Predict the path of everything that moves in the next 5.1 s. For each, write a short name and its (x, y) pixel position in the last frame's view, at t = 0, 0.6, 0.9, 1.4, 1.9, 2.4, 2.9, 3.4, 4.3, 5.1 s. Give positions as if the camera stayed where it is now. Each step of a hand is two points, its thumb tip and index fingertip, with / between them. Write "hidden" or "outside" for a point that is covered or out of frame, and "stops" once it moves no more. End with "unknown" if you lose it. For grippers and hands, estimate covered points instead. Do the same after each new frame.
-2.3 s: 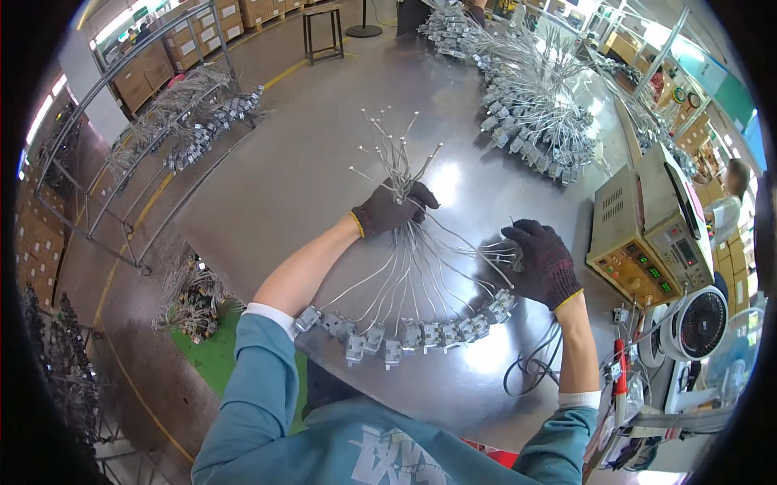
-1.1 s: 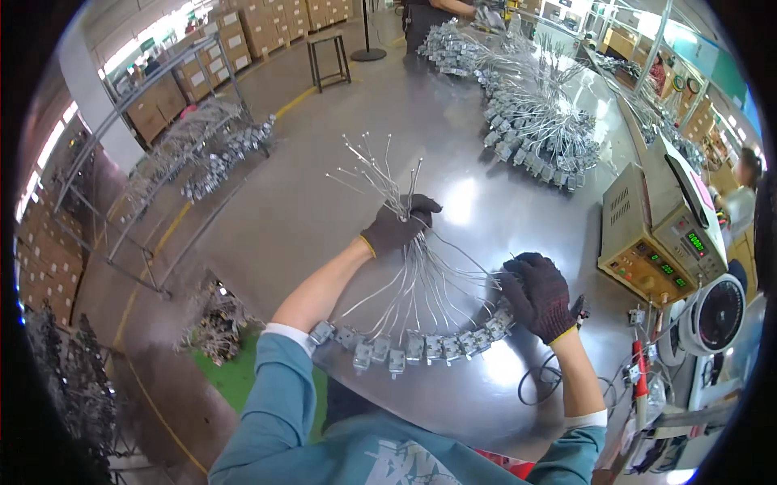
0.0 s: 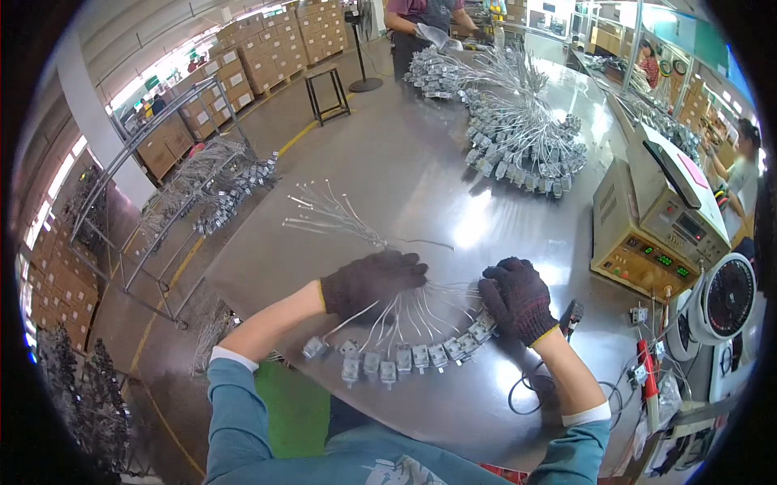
bundle of metal thermostats with capillary wires: (403, 309) (427, 302) (431, 303) (433, 304) (436, 304) (429, 307) (427, 312) (425, 314) (436, 314) (437, 309)
left hand: (396, 308)/(422, 275) (429, 295)/(455, 275) (436, 291)/(455, 275) (446, 292)/(447, 279) (444, 289)/(445, 281) (441, 291)/(442, 285) (440, 297)/(440, 291) (445, 293)/(445, 287) (452, 292)/(450, 286) (442, 296)/(444, 288)
right hand: (487, 286)/(492, 277) (498, 279)/(502, 273) (498, 277)/(502, 271) (500, 275)/(502, 269) (503, 274)/(505, 267) (503, 292)/(504, 284) (477, 312)/(479, 294) (408, 274)/(413, 206) (405, 252)/(398, 223) (488, 282)/(493, 278)

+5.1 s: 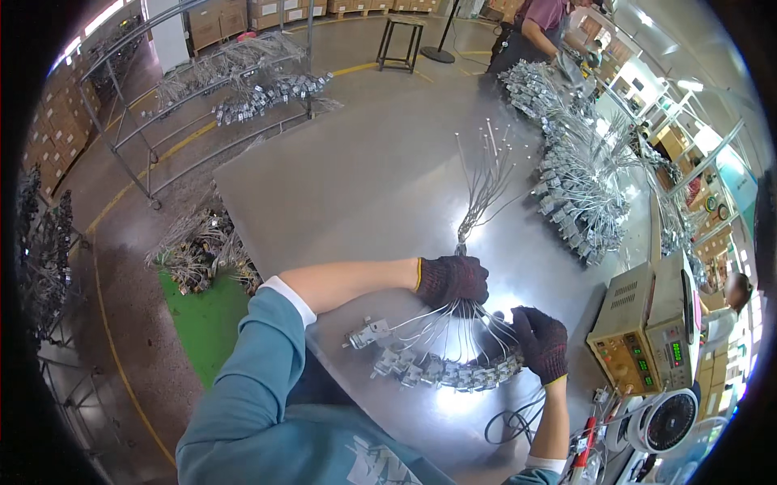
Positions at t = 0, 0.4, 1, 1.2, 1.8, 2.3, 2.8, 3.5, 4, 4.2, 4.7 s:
left hand: (464, 308)/(469, 301) (470, 308)/(489, 304) (468, 306)/(472, 297) (468, 304)/(473, 299) (469, 302)/(475, 296) (470, 307)/(473, 295) (468, 306)/(473, 297) (462, 308)/(464, 299) (459, 305)/(465, 297) (459, 305)/(464, 298) (454, 304)/(454, 291)
right hand: (518, 316)/(518, 313) (520, 309)/(519, 307) (522, 307)/(519, 304) (523, 307)/(520, 304) (523, 307)/(521, 304) (524, 306)/(521, 303) (525, 313)/(523, 309) (550, 378)/(571, 364) (554, 368)/(571, 359) (561, 365)/(572, 350) (560, 362)/(565, 349)

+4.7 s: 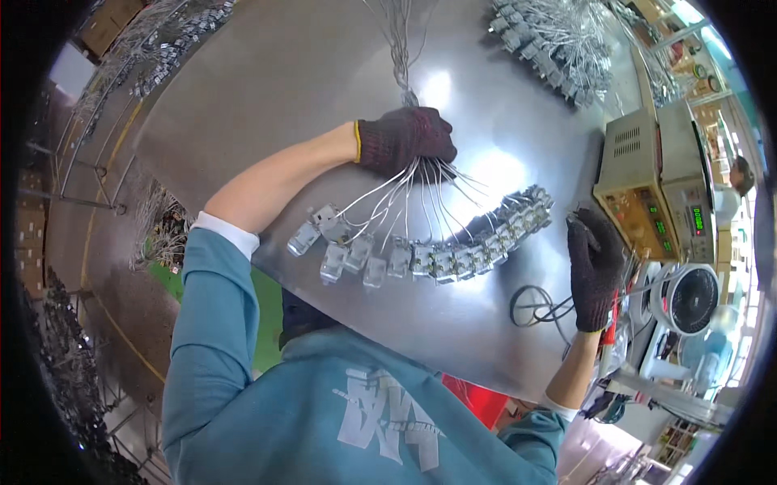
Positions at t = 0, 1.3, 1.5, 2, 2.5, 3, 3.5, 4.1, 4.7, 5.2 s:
test probe with black cable: (544, 308) (556, 286) (551, 283) (538, 300) (527, 309) (517, 317) (515, 316) stops
left hand: (437, 174)/(434, 158) (439, 170)/(439, 157) (437, 172)/(436, 158) (433, 167)/(439, 157) (436, 171)/(440, 157) (436, 171)/(439, 156) (438, 172)/(443, 158) (446, 177)/(448, 161) (443, 174)/(450, 159) (434, 158)/(447, 147)
right hand: (577, 230)/(581, 214) (564, 220)/(562, 201) (563, 221)/(562, 201) (556, 238)/(556, 219) (549, 243)/(552, 223) (543, 246)/(549, 227) (536, 257)/(541, 238) (535, 255)/(537, 238) (533, 263)/(535, 245) (534, 250)/(534, 232)

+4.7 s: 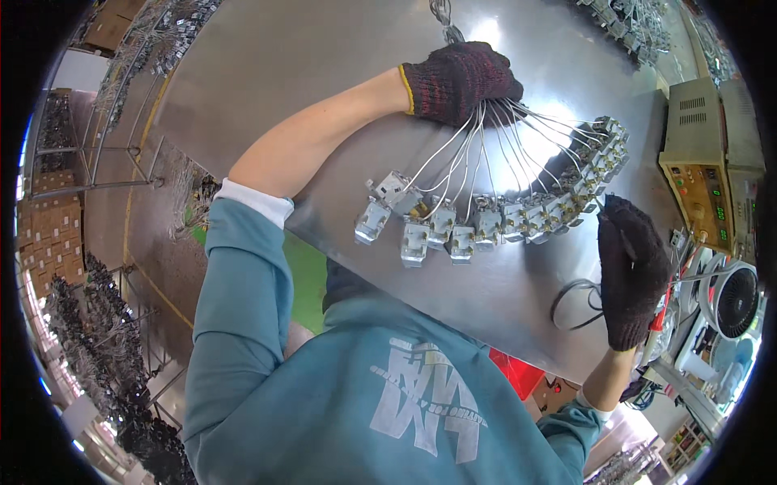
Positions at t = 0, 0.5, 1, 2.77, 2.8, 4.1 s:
bundle of metal thermostats with capillary wires: (492, 142) (495, 132) (497, 126) (507, 118) (506, 118) (509, 112)
test probe with black cable: (579, 302) (586, 298) (589, 291) (568, 303) (568, 303) (548, 318)
left hand: (500, 116)/(507, 99) (489, 98)/(503, 85) (492, 95)/(499, 81) (496, 91)/(493, 72) (496, 90)/(492, 71) (493, 84)/(490, 68)
right hand: (605, 227)/(609, 204) (607, 211)/(609, 188) (602, 206)/(605, 185) (583, 219)/(584, 197) (584, 218)/(585, 195) (558, 228)/(558, 206)

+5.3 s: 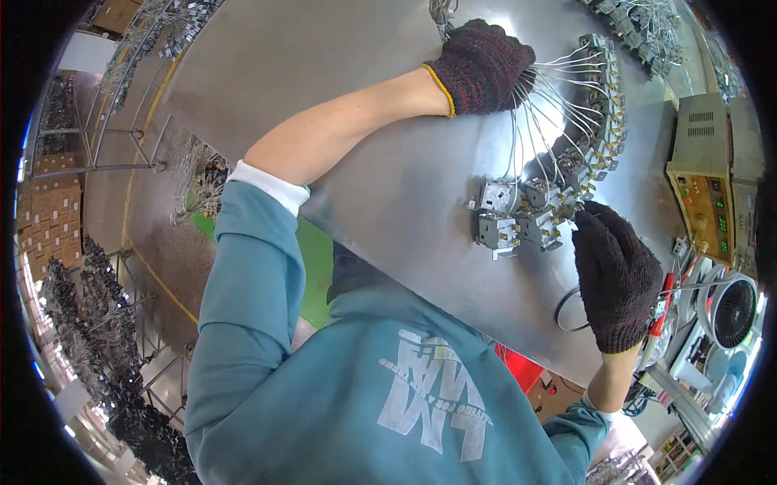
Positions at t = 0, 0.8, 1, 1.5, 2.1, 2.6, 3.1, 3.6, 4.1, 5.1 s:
bundle of metal thermostats with capillary wires: (538, 109) (539, 107) (538, 107) (543, 104) (549, 79) (540, 76) (518, 74) (510, 74) (509, 61) (544, 48)
test probe with black cable: (571, 310) (561, 316) (560, 317) (558, 326) (581, 318) (575, 284) (549, 295) (544, 299) (555, 308) (594, 311)
left hand: (520, 87)/(513, 66) (519, 82)/(513, 65) (518, 82)/(512, 64) (520, 80)/(512, 66) (543, 162)/(548, 141) (523, 211)/(550, 176) (487, 200)/(525, 168) (499, 219)/(545, 184) (533, 220)/(560, 163) (558, 236)/(632, 161)
right hand: (586, 241)/(586, 220) (576, 239)/(576, 218) (577, 239)/(577, 218) (576, 262)/(578, 245) (592, 246)/(595, 231) (585, 218)/(586, 205) (553, 223)/(555, 209) (558, 208)/(557, 195) (574, 209)/(579, 194) (608, 219)/(608, 195)

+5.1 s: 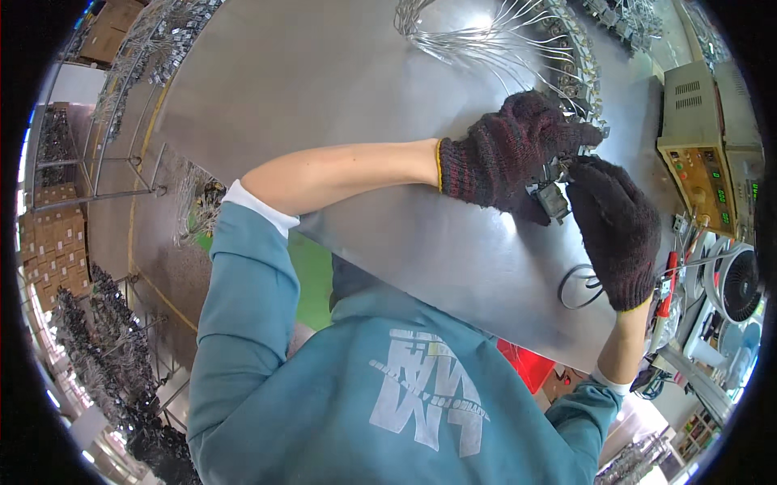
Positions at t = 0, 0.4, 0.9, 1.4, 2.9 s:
bundle of metal thermostats with capillary wires: (504, 46) (498, 43) (485, 45) (509, 49) (502, 140)
test probe with black cable: (582, 285) (567, 300) (550, 292) (580, 279) (563, 271)
left hand: (539, 217)/(599, 139) (549, 220)/(599, 135) (527, 209)/(567, 132) (519, 172)/(564, 102) (504, 88)/(511, 85)
right hand: (582, 196)/(578, 173) (583, 229)/(582, 208) (555, 239)/(544, 209) (610, 202)/(611, 195) (492, 107)/(507, 86)

